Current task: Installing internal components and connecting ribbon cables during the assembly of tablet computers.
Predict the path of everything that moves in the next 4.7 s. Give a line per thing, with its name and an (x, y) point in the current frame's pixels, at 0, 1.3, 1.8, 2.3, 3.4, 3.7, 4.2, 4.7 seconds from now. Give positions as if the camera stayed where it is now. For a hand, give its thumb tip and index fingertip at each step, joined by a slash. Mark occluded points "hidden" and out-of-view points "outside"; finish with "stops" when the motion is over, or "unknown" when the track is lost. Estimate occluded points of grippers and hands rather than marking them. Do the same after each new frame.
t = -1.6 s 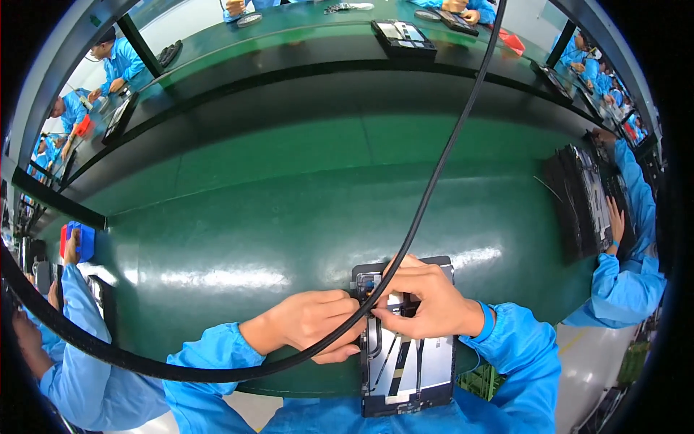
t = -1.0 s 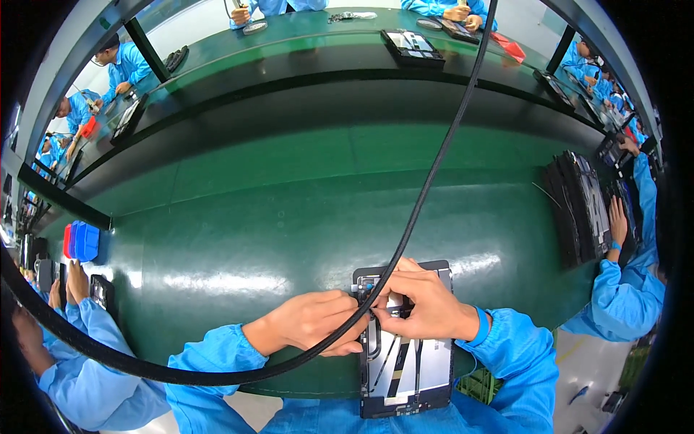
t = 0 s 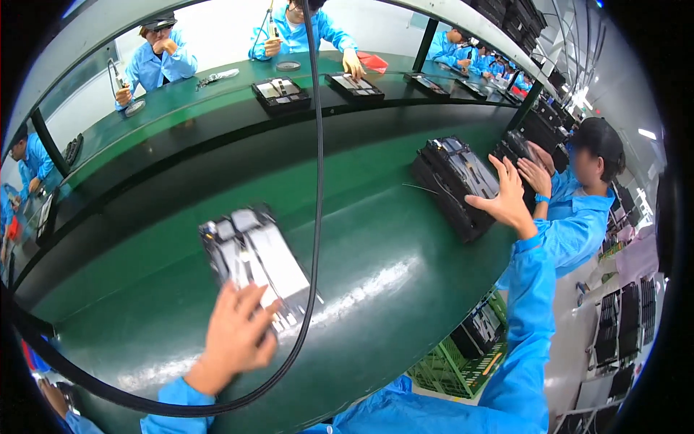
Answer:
open tablet assembly with ribbon cables: (258, 271) (158, 233) stops
open tablet assembly with ribbon cables: (466, 179) (311, 356) (306, 358) (303, 369) (296, 369) (295, 366) (300, 358) (314, 347)
left hand: (266, 333)/(276, 304) (252, 329)/(246, 291) (251, 319)/(242, 295) (248, 339)/(249, 310) (256, 359)/(257, 310) (260, 361)/(261, 306) (264, 356)/(257, 299) (288, 361)/(292, 344)
right hand: (468, 201)/(493, 155) (267, 321)/(255, 295) (270, 318)/(262, 295) (269, 324)/(267, 317) (275, 328)/(275, 317) (280, 332)/(279, 323) (295, 334)/(300, 329) (302, 326)/(308, 317)

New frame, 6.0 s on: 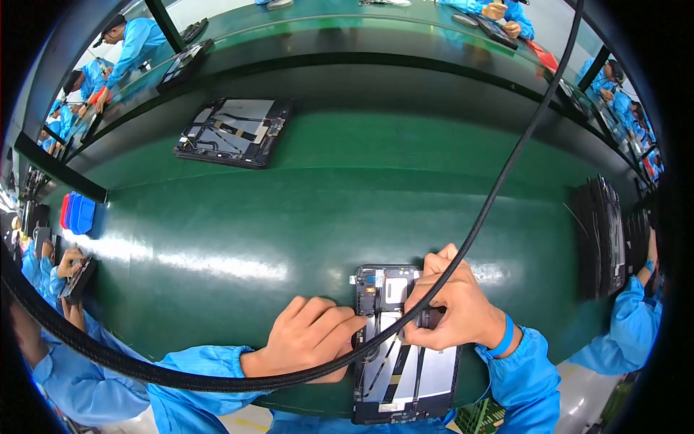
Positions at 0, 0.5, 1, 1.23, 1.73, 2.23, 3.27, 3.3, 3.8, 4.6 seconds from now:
open tablet assembly with ribbon cables: (406, 343) (422, 344) (436, 342) (438, 340) (446, 336) (448, 334) (452, 331) (452, 331) (453, 331) (438, 337)
left hand: (340, 338)/(359, 321) (361, 334)/(380, 316) (392, 338)/(415, 324) (427, 363)/(428, 341) (418, 333)/(424, 315) (436, 362)/(445, 346) (449, 351)/(465, 325) (448, 351)/(464, 325) (450, 351)/(467, 327) (452, 350)/(464, 321)
right hand: (408, 325)/(420, 320) (427, 320)/(438, 319) (472, 303)/(486, 303) (480, 298)/(490, 301) (487, 307)/(503, 302) (488, 309)/(505, 301) (493, 310)/(509, 304) (493, 311)/(509, 304) (493, 310)/(507, 305) (464, 292)/(466, 281)

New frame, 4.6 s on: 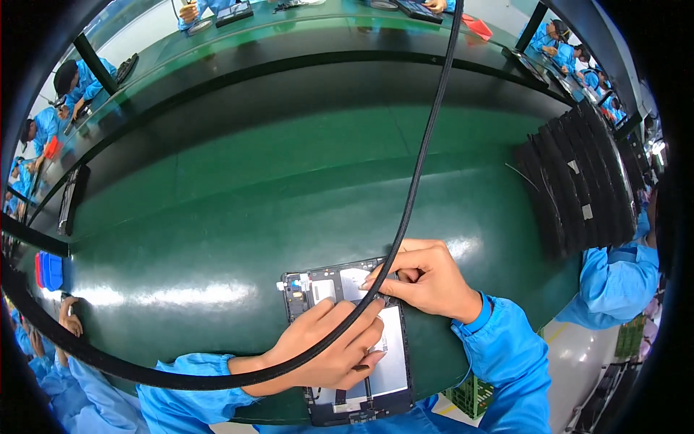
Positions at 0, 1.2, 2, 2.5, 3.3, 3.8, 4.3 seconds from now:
open tablet assembly with ribbon cables: (349, 341) (347, 345) (337, 348) (346, 345) (355, 341) (346, 347) (342, 348)
left hand: (370, 352)/(375, 321) (382, 358)/(370, 332) (280, 346)/(288, 336) (295, 406)/(294, 393) (308, 404)/(302, 393) (289, 387)/(302, 375) (284, 370)/(297, 362)
right hand: (371, 291)/(371, 280) (396, 304)/(367, 248) (374, 318)/(353, 302) (335, 374)/(325, 370) (345, 360)/(331, 360) (333, 339)/(313, 339) (332, 340)/(312, 335)

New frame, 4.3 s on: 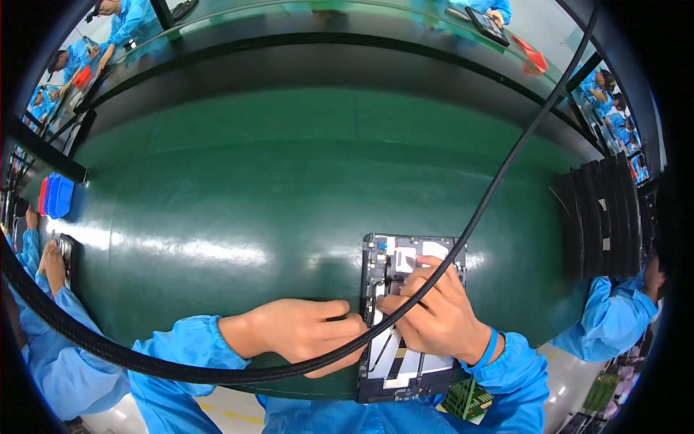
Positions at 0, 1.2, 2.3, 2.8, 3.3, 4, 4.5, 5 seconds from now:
open tablet assembly with ribbon cables: (411, 319) (434, 317) (408, 317) (413, 317) (391, 318) (406, 315) (408, 316) (414, 315)
left hand: (341, 339)/(360, 331) (352, 325)/(354, 314) (356, 320)/(350, 306) (342, 309)/(348, 295) (362, 330)/(367, 285) (357, 330)/(366, 288) (362, 327)/(364, 287) (362, 317)/(362, 288)
right hand: (398, 311)/(387, 302) (384, 289)/(375, 280) (382, 282)/(375, 268) (380, 285)/(376, 274) (392, 280)/(390, 271) (390, 285)/(395, 279) (388, 282)/(391, 277) (385, 277)/(385, 271)

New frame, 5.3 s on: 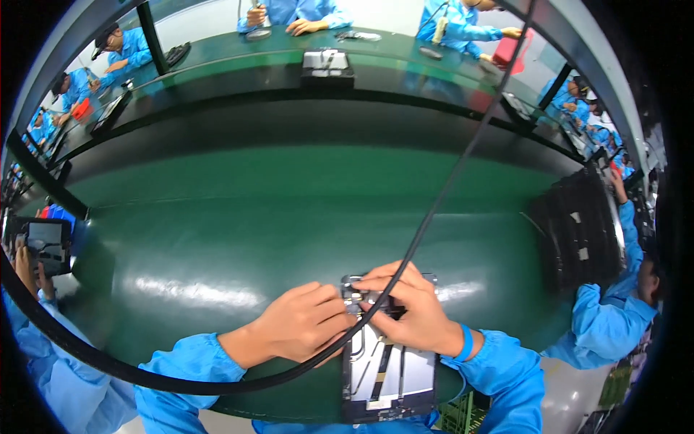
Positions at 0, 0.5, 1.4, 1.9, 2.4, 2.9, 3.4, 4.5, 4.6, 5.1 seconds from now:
open tablet assembly with ribbon cables: (390, 347) (386, 333) (255, 141) (241, 147) stops
open tablet assembly with ribbon cables: (607, 212) (607, 212) (612, 177) (365, 288) (361, 351) (367, 364) (375, 361) (370, 362) (371, 362) (367, 356)
left hand: (342, 342)/(346, 321) (362, 418)/(402, 407) (283, 218)/(299, 195) (305, 274)/(314, 243) (304, 303)/(326, 271) (307, 343)/(340, 281) (319, 348)/(349, 282) (315, 351)/(324, 345) (317, 354)/(326, 344) (323, 363)/(320, 340)
right hand: (370, 304)/(359, 287) (469, 285)/(463, 286) (607, 224)/(632, 182) (372, 363)/(395, 278) (344, 319)/(343, 295) (353, 319)/(359, 311) (360, 317)/(367, 313) (373, 346)/(385, 342) (373, 347)/(385, 341) (393, 327)/(400, 323)

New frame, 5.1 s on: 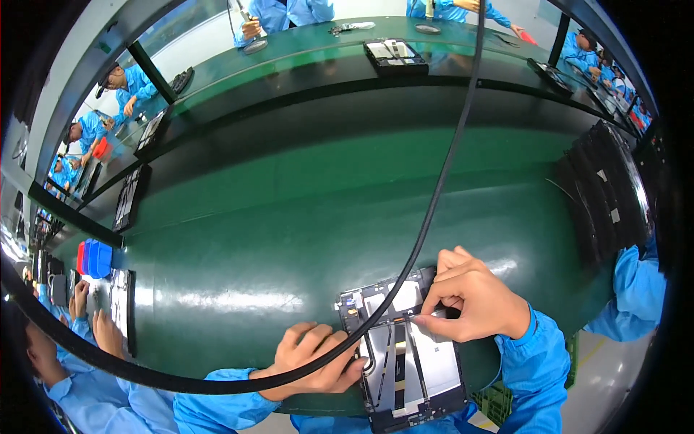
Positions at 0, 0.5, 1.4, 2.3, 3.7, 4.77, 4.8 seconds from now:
left hand: (358, 359)/(354, 337) (370, 366)/(384, 349) (392, 367)/(388, 352) (398, 361)/(389, 354) (411, 367)/(391, 355) (420, 366)/(391, 353) (420, 366)/(391, 353)
right hand: (425, 318)/(432, 314) (419, 307)/(424, 301) (426, 321)/(428, 310) (415, 307)/(411, 301) (402, 300)/(395, 292) (432, 322)/(402, 266) (433, 321)/(402, 266)

